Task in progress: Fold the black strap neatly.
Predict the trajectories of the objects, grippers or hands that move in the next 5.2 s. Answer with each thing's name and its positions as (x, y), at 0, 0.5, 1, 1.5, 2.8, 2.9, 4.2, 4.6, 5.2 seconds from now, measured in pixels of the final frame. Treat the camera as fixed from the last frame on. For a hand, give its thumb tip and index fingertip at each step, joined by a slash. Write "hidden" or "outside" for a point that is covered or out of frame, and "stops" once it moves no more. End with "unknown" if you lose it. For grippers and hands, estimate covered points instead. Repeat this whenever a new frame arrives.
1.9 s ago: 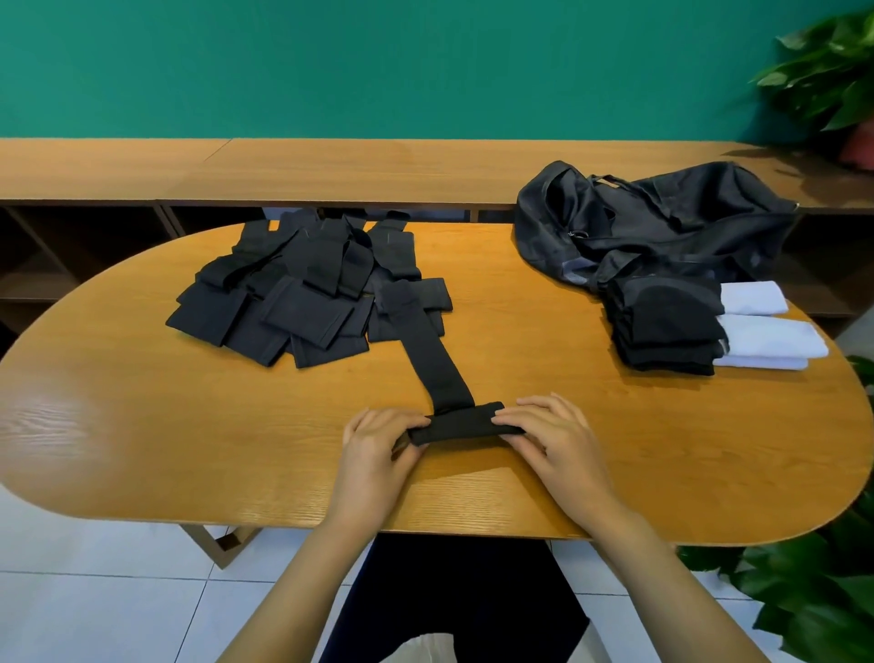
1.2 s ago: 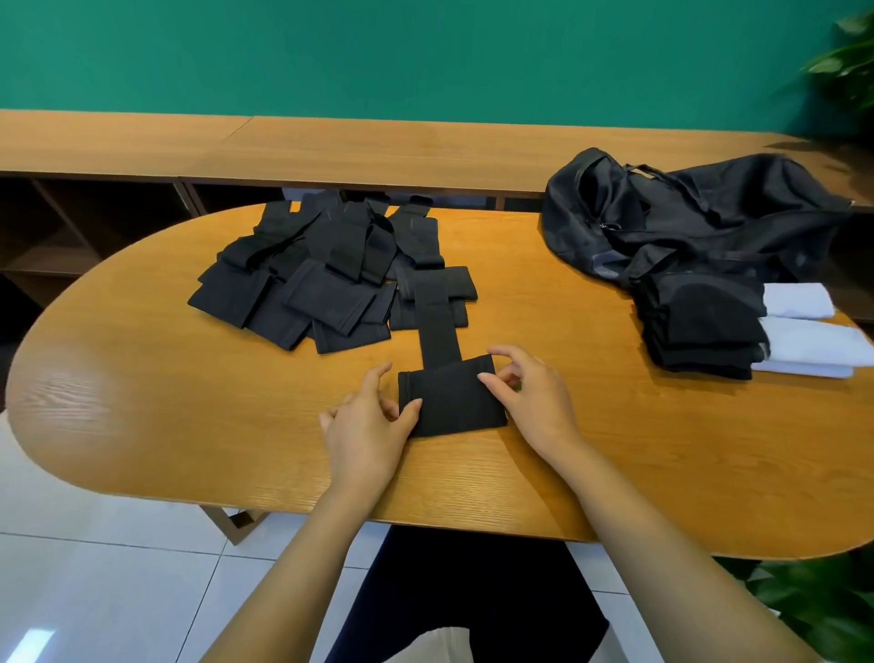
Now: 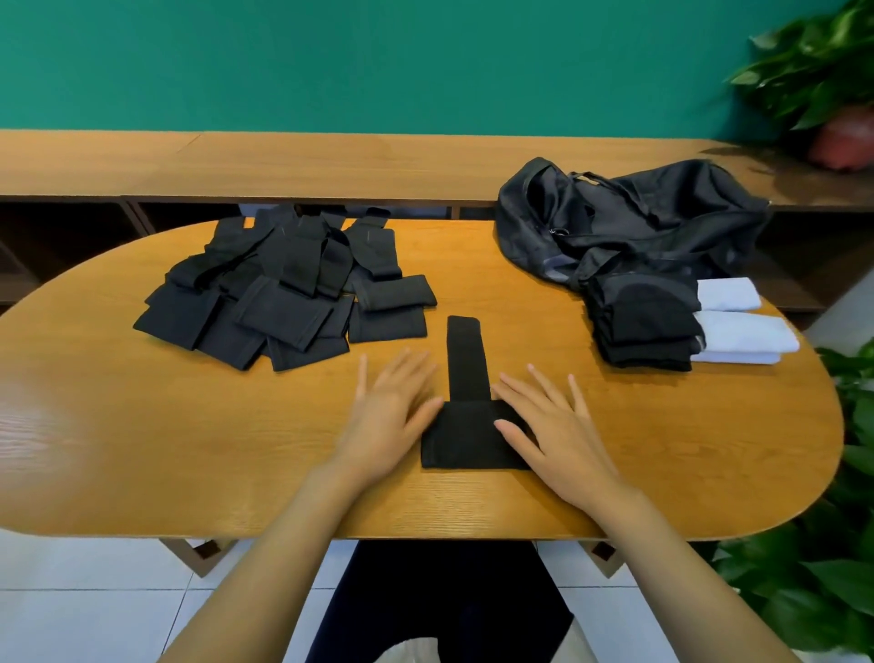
black wrist strap: (472, 431) (477, 430) (476, 425) (483, 413) (466, 402) (466, 397) (495, 341) (545, 303) (539, 303)
left hand: (440, 392)/(438, 352) (473, 463)/(469, 407) (465, 452)/(457, 420) (452, 402)/(445, 381) (457, 423)/(457, 390) (454, 415)/(454, 393) (398, 369)/(391, 352) (391, 367)/(390, 354) (390, 366)/(389, 354)
right hand: (500, 416)/(491, 378) (494, 453)/(491, 413) (505, 436)/(500, 418) (510, 397)/(507, 383) (481, 431)/(477, 399) (487, 419)/(483, 398) (476, 370)/(485, 347) (520, 328)/(542, 304) (516, 329)/(536, 305)

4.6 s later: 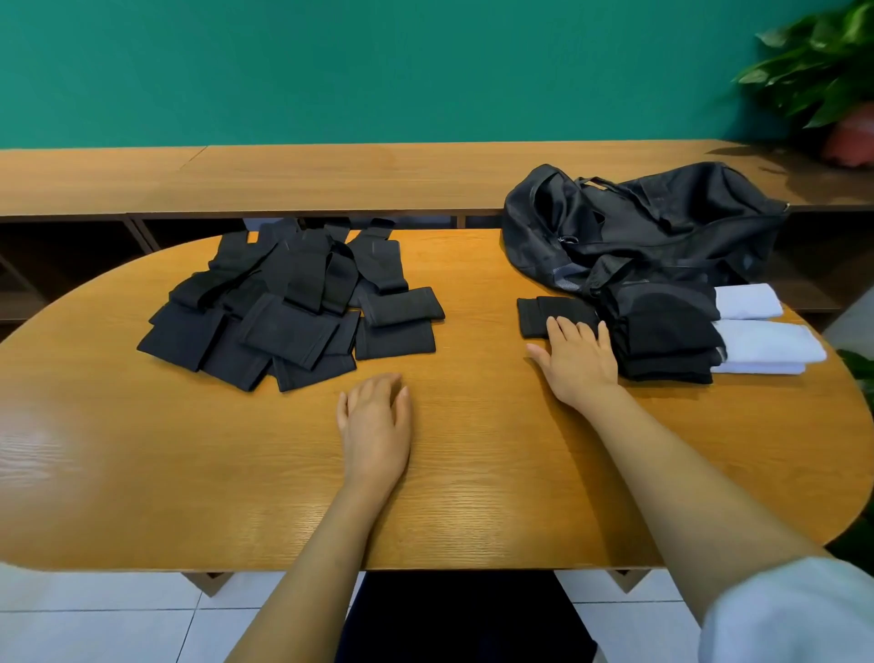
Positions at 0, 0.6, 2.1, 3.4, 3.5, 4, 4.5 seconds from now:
black wrist strap: (404, 306) (404, 306) (471, 375) (481, 421) stops
left hand: (399, 386)/(398, 371) (398, 385)/(397, 372) (402, 383)/(401, 374) (433, 428)/(429, 412) (433, 420)/(427, 402) (414, 388)/(408, 372) (419, 361)/(415, 333)
right hand: (531, 341)/(553, 315) (526, 342)/(547, 317) (488, 408)/(499, 398) (524, 423)/(524, 399) (524, 417)/(529, 392) (505, 389)/(516, 355) (479, 410)/(476, 376)

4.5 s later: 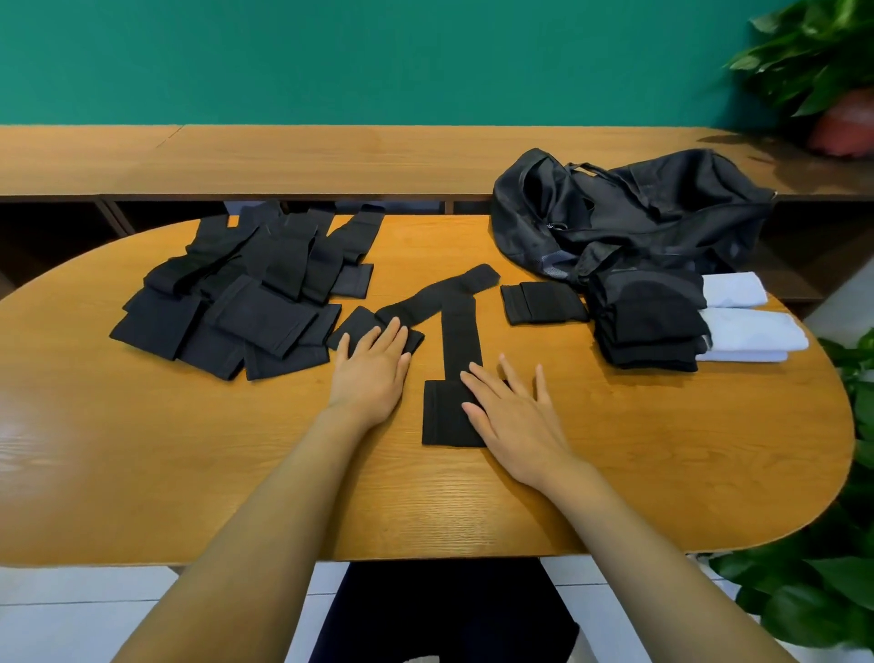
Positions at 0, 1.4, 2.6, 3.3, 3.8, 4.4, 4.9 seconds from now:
black wrist strap: (464, 410) (470, 413) (471, 411) (469, 426) (474, 411) (450, 382) (452, 382)
left hand: (405, 349)/(401, 320) (452, 436)/(449, 417) (426, 372)/(414, 349) (469, 452)/(459, 403) (438, 417)/(431, 390) (410, 387)/(382, 355) (439, 407)/(436, 382)
right hand: (465, 399)/(463, 364) (497, 435)/(492, 416) (486, 371)/(481, 357) (479, 452)/(473, 407) (494, 401)/(486, 382) (469, 393)/(467, 346) (461, 415)/(462, 406)

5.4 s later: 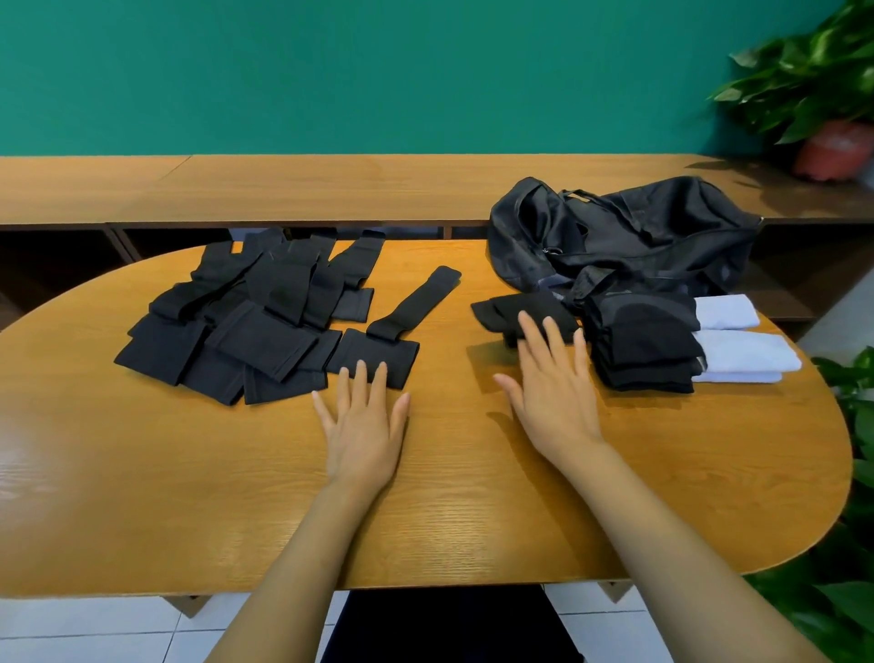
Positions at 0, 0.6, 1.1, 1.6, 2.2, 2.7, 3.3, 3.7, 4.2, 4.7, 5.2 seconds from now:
black wrist strap: (523, 312) (537, 317) stops
black wrist strap: (374, 355) (374, 356) (406, 361) (441, 398) (444, 406) (449, 417) (463, 437) (468, 448) (464, 454) (462, 446) (465, 460)
left hand: (404, 392)/(379, 359) (404, 390)/(379, 363) (398, 389)/(399, 372) (428, 419)/(424, 399) (438, 427)/(431, 414) (437, 440)/(423, 422) (419, 429)/(406, 400) (428, 428)/(413, 401) (463, 487)/(460, 439) (457, 474)/(452, 443) (442, 467)/(437, 447)
right hand: (495, 368)/(523, 343) (511, 354)/(528, 337) (424, 398)/(416, 372) (469, 417)/(461, 401) (461, 424)/(462, 402) (488, 424)/(479, 406) (502, 422)/(504, 389) (503, 430)/(509, 395) (488, 463)/(470, 435) (487, 469)/(479, 444) (493, 459)/(485, 435)

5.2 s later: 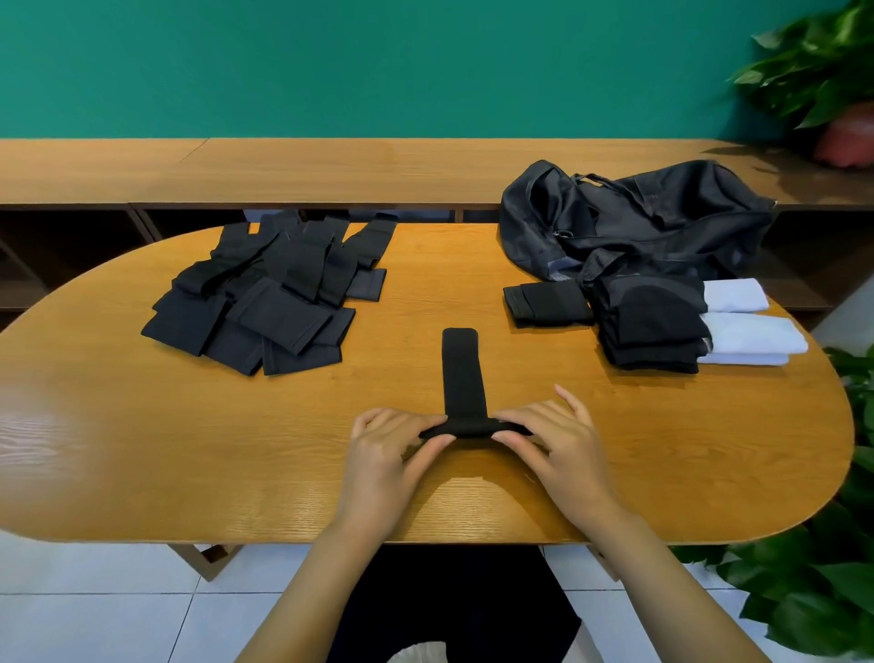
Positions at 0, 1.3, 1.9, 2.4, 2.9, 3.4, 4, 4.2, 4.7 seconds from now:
black wrist strap: (472, 427) (477, 443) (475, 433) (477, 409) (467, 392) (531, 295) (546, 298) stops
left hand: (451, 433)/(446, 415) (455, 420)/(461, 386) (456, 440)/(462, 424) (436, 415)/(413, 367) (451, 417)/(446, 387) (417, 372)/(403, 347) (408, 372)/(406, 353) (383, 362)/(386, 343) (238, 276)/(205, 258)
right hand: (500, 426)/(492, 406) (497, 406)/(484, 386) (498, 451)/(487, 428) (502, 392)/(513, 353) (477, 426)/(472, 421) (504, 343)/(527, 309) (477, 327)/(479, 325) (408, 331)/(409, 329) (274, 328)/(280, 288)

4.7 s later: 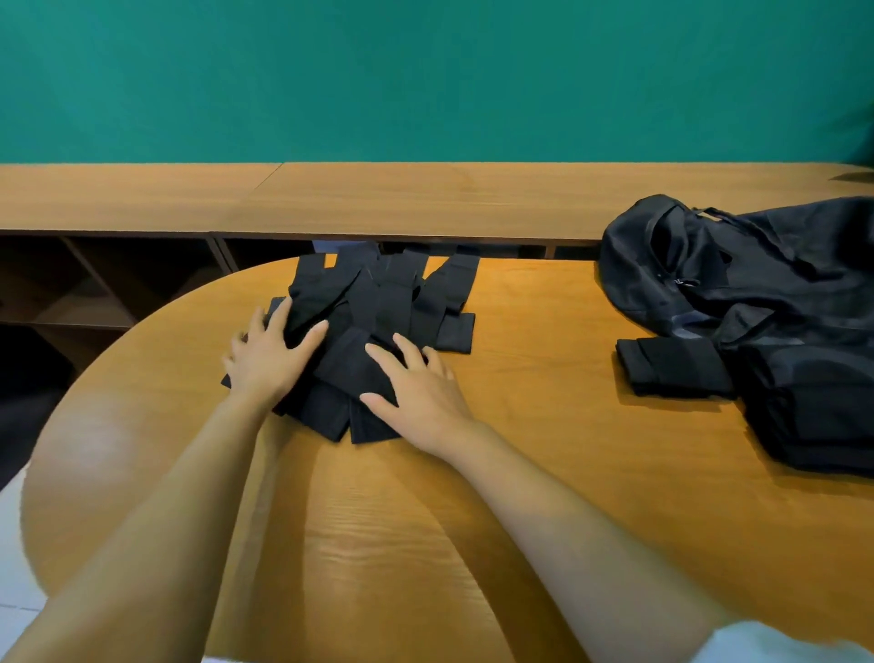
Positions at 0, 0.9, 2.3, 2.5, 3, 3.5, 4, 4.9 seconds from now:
black wrist strap: (363, 366) (527, 381) (596, 540) (603, 557) (625, 557) (623, 574) (615, 588) (611, 587)
pile of black straps: (355, 335) (489, 350) (499, 358) stops
left hand: (325, 325)/(289, 302) (483, 351)/(443, 336) (560, 546)/(569, 521) (570, 576)/(566, 538) (570, 567)/(569, 538) (565, 561)/(546, 497) (593, 587)/(591, 554) (570, 487)/(575, 479)
right hand: (366, 392)/(371, 342) (537, 417)/(533, 369) (621, 580)/(625, 533) (641, 591)/(630, 545) (665, 562)/(660, 533) (660, 562)/(678, 514) (644, 586)/(610, 552) (586, 481)/(583, 459)

